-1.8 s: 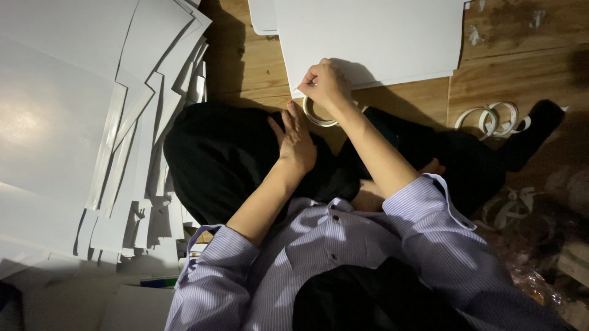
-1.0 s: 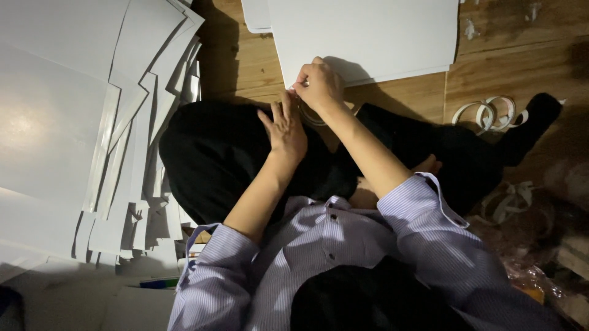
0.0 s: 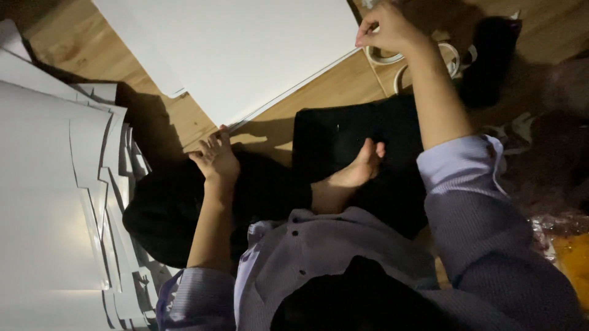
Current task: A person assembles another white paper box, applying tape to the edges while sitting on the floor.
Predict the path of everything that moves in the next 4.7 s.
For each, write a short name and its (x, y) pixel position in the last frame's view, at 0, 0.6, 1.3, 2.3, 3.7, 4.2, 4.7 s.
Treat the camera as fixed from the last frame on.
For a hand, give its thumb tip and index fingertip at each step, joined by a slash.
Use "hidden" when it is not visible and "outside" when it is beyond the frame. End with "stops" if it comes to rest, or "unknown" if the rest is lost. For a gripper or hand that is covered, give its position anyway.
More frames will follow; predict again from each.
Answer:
roll of white tape: (384, 47) (384, 48) (383, 52) (379, 58) (411, 27) (476, 45) hidden
white die-cut paper box sheet: (244, 46) (244, 46) (244, 46) (244, 46) (244, 46) (239, 20) (237, 4)
left hand: (228, 157)/(221, 127) (230, 159)/(221, 127) (231, 159)/(222, 127) (302, 121)/(268, 94) (342, 62)/(359, 43) (342, 48)/(348, 33) (341, 54)/(340, 35)
right hand: (354, 45)/(357, 43) (361, 30)/(364, 33) (363, 33)/(365, 36) (360, 33)/(363, 37) (365, 39)/(367, 34) (411, 10)/(448, 7) (388, 34)/(433, 3)

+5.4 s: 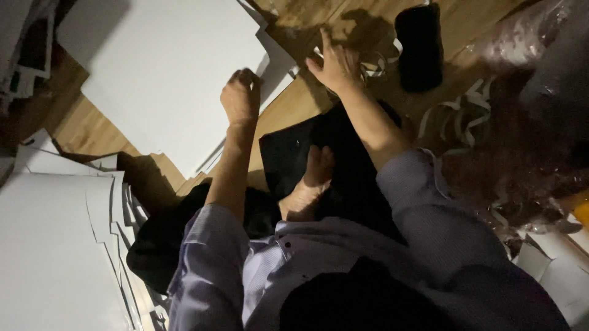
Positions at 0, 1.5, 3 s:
roll of white tape: hidden (230, 145) (214, 151)
white die-cut paper box sheet: (168, 74) (185, 114) (184, 125)
left hand: (260, 77)/(255, 84) (197, 176)/(173, 169) (224, 181)/(198, 165)
right hand: (310, 60)/(323, 27) (208, 156)/(212, 150) (197, 160)/(197, 157)

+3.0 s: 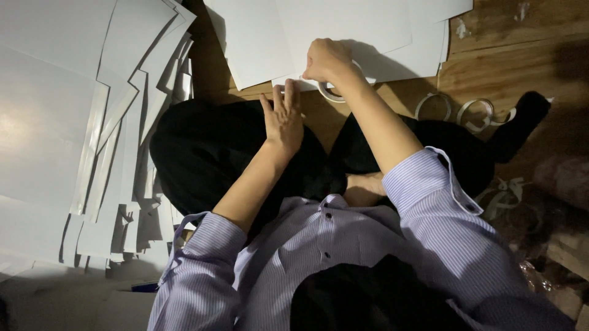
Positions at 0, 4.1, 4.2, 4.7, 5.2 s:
roll of white tape: (337, 85) hidden (438, 68) (401, 87) (398, 92)
left hand: (303, 117)/(295, 83) (283, 102)/(292, 77) (279, 103)/(282, 75) (371, 103)/(381, 61) (374, 103)/(381, 62)

